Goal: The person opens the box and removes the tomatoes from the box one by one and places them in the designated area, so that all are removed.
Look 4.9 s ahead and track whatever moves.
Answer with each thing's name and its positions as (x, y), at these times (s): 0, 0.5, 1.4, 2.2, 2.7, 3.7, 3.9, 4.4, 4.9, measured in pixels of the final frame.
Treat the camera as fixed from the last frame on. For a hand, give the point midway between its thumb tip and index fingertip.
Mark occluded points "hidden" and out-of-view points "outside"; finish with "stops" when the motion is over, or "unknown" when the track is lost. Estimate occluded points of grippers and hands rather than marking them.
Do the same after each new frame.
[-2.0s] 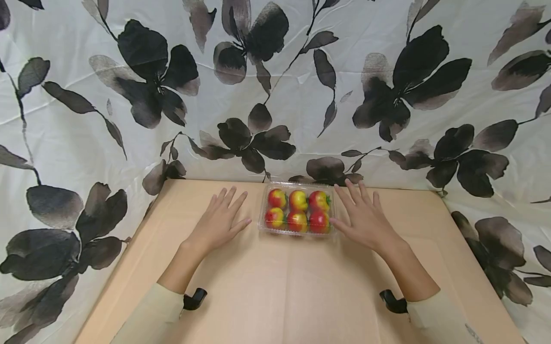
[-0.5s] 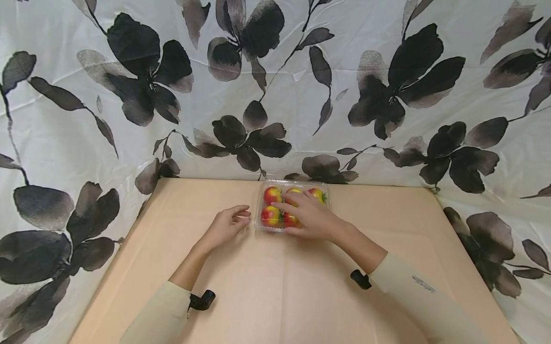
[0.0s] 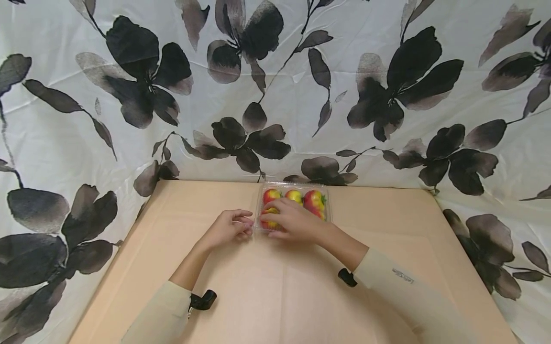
right hand: (262, 229) (259, 233) (256, 229) (255, 226) (257, 227) (259, 233) (259, 232) (264, 232) (287, 226)

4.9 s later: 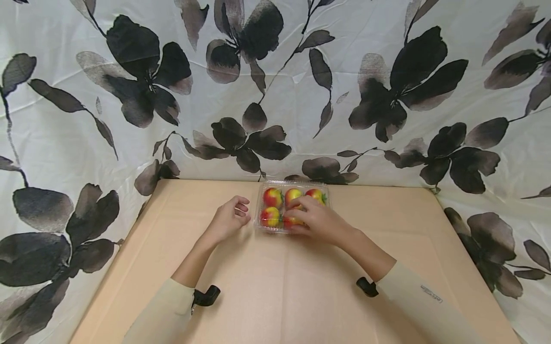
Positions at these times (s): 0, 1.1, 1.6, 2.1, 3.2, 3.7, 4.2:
left hand: (247, 211) (287, 220) (310, 234) (324, 241) (326, 237) stops
right hand: (287, 226) (332, 225) (339, 232) (332, 242) stops

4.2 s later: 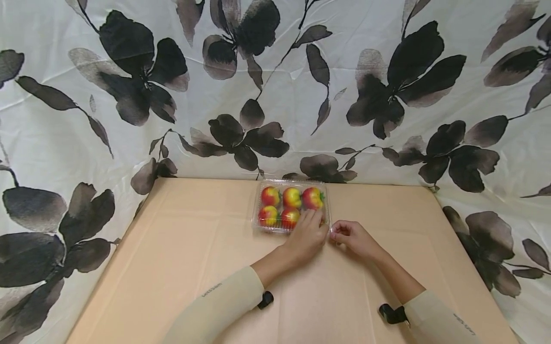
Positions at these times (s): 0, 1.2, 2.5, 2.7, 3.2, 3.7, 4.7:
left hand: (325, 229) (322, 230) (321, 220) (318, 215) (303, 195) (283, 178) (266, 150)

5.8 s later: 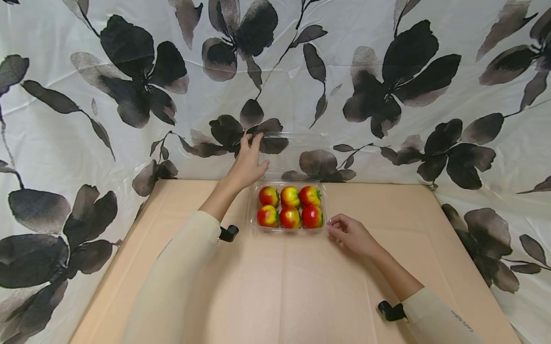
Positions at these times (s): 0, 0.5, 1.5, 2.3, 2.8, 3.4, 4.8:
left hand: (264, 147) (264, 163) (249, 195) (250, 211) stops
right hand: (328, 229) (336, 223) (322, 214) (309, 220) (306, 222) (303, 224) (315, 219)

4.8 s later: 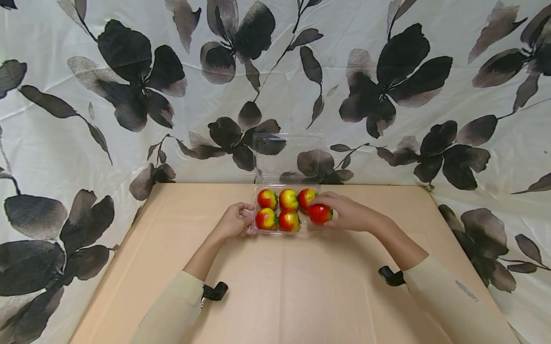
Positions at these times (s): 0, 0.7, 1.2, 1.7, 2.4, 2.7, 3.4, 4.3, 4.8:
red and yellow tomato: (321, 214) (345, 210) (351, 204) (350, 200) (345, 192) stops
right hand: (315, 218) (337, 212) (350, 205) (349, 199) (345, 191) stops

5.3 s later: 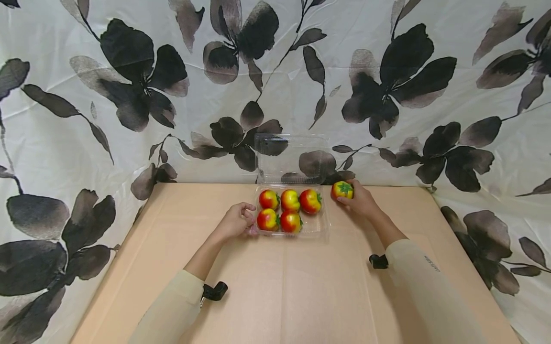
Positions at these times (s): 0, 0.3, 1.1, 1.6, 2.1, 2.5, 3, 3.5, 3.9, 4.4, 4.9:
red and yellow tomato: (311, 201) (311, 201) (311, 201) (311, 201) (311, 201) (309, 202) (309, 202) (309, 201) (312, 199) (322, 196) (335, 195)
right hand: (343, 189) (343, 189) (350, 187) (332, 190) (312, 200) (307, 203) (305, 206) (305, 204) (307, 202) (316, 198) (327, 197)

